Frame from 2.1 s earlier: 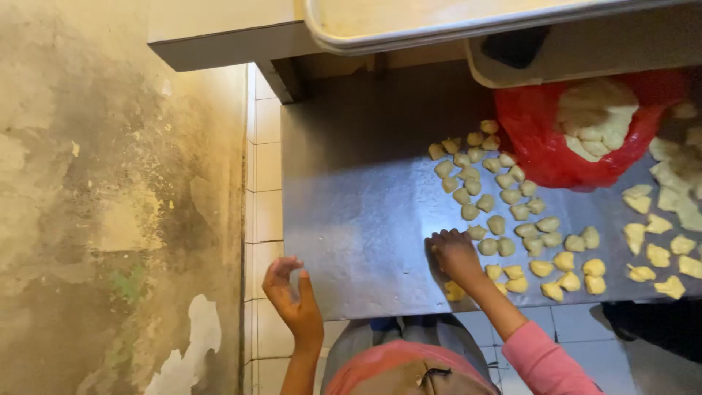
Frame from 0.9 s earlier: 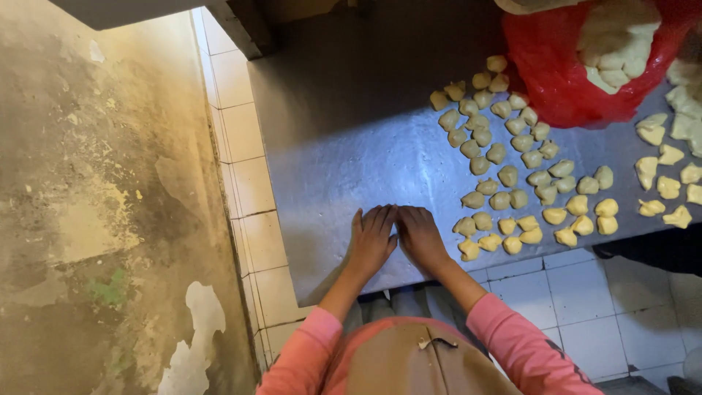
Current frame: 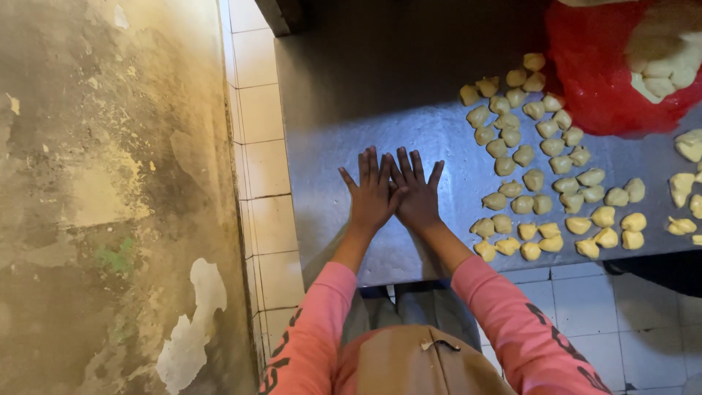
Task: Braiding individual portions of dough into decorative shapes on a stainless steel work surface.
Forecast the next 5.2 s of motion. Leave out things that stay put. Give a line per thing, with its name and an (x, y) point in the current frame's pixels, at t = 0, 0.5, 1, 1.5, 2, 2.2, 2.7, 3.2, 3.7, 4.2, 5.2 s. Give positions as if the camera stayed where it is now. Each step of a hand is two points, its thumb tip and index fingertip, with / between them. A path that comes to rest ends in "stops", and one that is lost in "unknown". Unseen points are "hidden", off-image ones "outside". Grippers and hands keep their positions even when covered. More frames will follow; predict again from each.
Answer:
pale yellow dough piece: (393, 222) (394, 220) (399, 217) (395, 221) (394, 218) (395, 216) (419, 234) (421, 240) (406, 224) (400, 240) (413, 230)
left hand: (407, 189)/(389, 155) (396, 224)/(388, 199) (388, 229)/(390, 204) (389, 191)/(383, 167) (355, 229)/(351, 219) (357, 228)/(358, 224) (422, 247)/(419, 233) (416, 247)/(413, 224) (395, 214)/(392, 204) (394, 203)/(401, 226) (390, 250)/(395, 231)
right hand: (388, 184)/(390, 156) (398, 218)/(413, 191) (412, 222)/(415, 195) (391, 187)/(415, 157) (428, 225)/(433, 217) (427, 221)/(430, 216) (433, 213)/(423, 225) (431, 200)/(438, 232) (438, 235)/(429, 213) (419, 232)/(406, 228) (433, 249)/(430, 224)

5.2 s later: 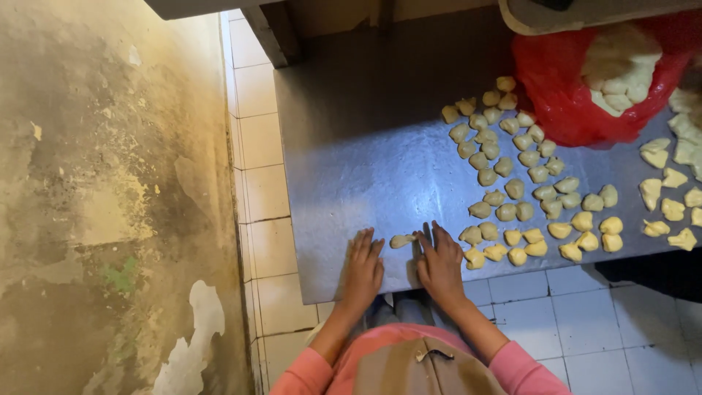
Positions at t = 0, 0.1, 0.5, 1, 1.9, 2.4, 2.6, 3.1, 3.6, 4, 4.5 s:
pale yellow dough piece: (403, 239) hidden hidden hidden (408, 226) (404, 242) (371, 236) (322, 255) (321, 259) (325, 245) (327, 245)
left hand: (381, 258)/(385, 240) (404, 264)/(403, 236) (421, 200)/(407, 172) (421, 226)/(406, 200) (402, 227)/(394, 201) (381, 250)/(377, 249) (354, 259)/(351, 255) (319, 294)/(311, 290) (317, 300)/(313, 291) (331, 266)/(323, 244) (350, 234)/(338, 212)
right hand: (422, 257)/(417, 233) (407, 259)/(404, 232) (391, 212)/(389, 182) (406, 222)/(407, 198) (414, 233)/(425, 205) (427, 245)/(432, 244) (399, 231)/(397, 229) (325, 225)/(323, 216) (333, 220)/(329, 218) (408, 218)/(401, 205) (490, 222)/(484, 213)

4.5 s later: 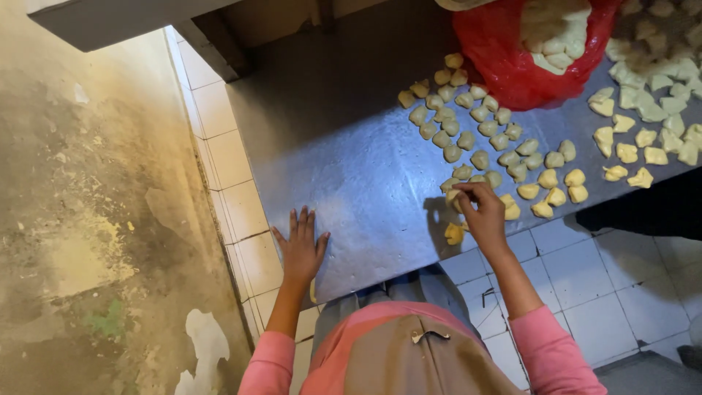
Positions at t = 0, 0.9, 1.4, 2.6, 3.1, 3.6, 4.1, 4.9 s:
pale yellow dough piece: (454, 199) hidden hidden (383, 221) (379, 209) (384, 227) (341, 243) (343, 248)
pale yellow dough piece: (454, 234) (454, 234) (454, 234) (454, 234) (454, 234) (454, 234) (454, 234) (467, 225)
left hand: (328, 233)/(312, 213) (294, 243)/(275, 225) (319, 233)/(307, 212) (409, 229)/(397, 202) (382, 184)/(369, 159) (351, 244)/(350, 238) (310, 212)/(308, 201) (322, 231)/(315, 211)
right hand: (461, 196)/(454, 189) (346, 198)/(358, 163) (346, 197)/(353, 164) (395, 259)/(391, 223) (379, 196)/(383, 168) (416, 224)/(418, 217) (369, 274)/(372, 268) (458, 241)/(450, 231)

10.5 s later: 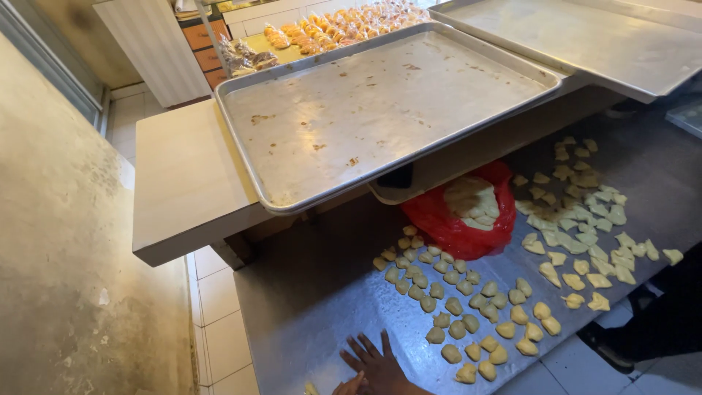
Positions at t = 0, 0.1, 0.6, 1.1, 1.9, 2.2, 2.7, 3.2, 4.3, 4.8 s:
pale yellow dough piece: (310, 390) (310, 390) (310, 390) (310, 390) (310, 390) (310, 390) (310, 390) (310, 390) outside outside
pale yellow dough piece: hidden hidden (372, 394) (386, 362) (385, 361) (394, 367) (363, 392) outside outside outside
left hand: (366, 380)/(363, 368) (378, 386)/(374, 368) (422, 389)/(407, 358) (382, 347)/(364, 318) (376, 329)/(354, 306) (399, 391)/(371, 359) outside outside outside outside
right hand: (352, 384)/(342, 351) (337, 361)/(337, 326) outside (373, 384)/(372, 334) (378, 335)/(385, 304) (410, 380)/(404, 349) (392, 356)/(386, 357) outside outside (350, 377)/(348, 380)

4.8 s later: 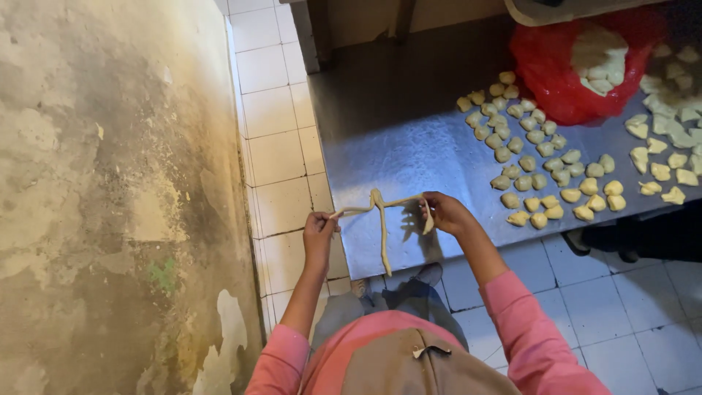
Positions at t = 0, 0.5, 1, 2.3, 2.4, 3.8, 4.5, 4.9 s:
pale yellow dough piece: (350, 211) (341, 188) (343, 194) (397, 216) (394, 215) (405, 215) (403, 214) (409, 202)
pale yellow dough piece: (409, 201) (379, 185) (350, 215) (354, 222) (354, 222) (350, 207) (394, 222) (396, 215)
pale yellow dough piece: (384, 239) (384, 239) (384, 239) (409, 180) (402, 182) (362, 225) (366, 232) (366, 232)
left hand: (335, 220)/(327, 218) (322, 196)/(315, 196) (326, 201)/(319, 202) (431, 228)/(433, 219) (414, 217)/(422, 216) (344, 210)/(335, 206) (407, 237)/(410, 224) (436, 222)/(427, 217)
right hand: (425, 196)/(422, 198) (383, 182)/(378, 172) (353, 231)/(345, 216) (417, 181)/(413, 182) (409, 185)/(406, 185) (348, 240)/(344, 234) (421, 219)/(425, 215) (427, 197)/(428, 198)

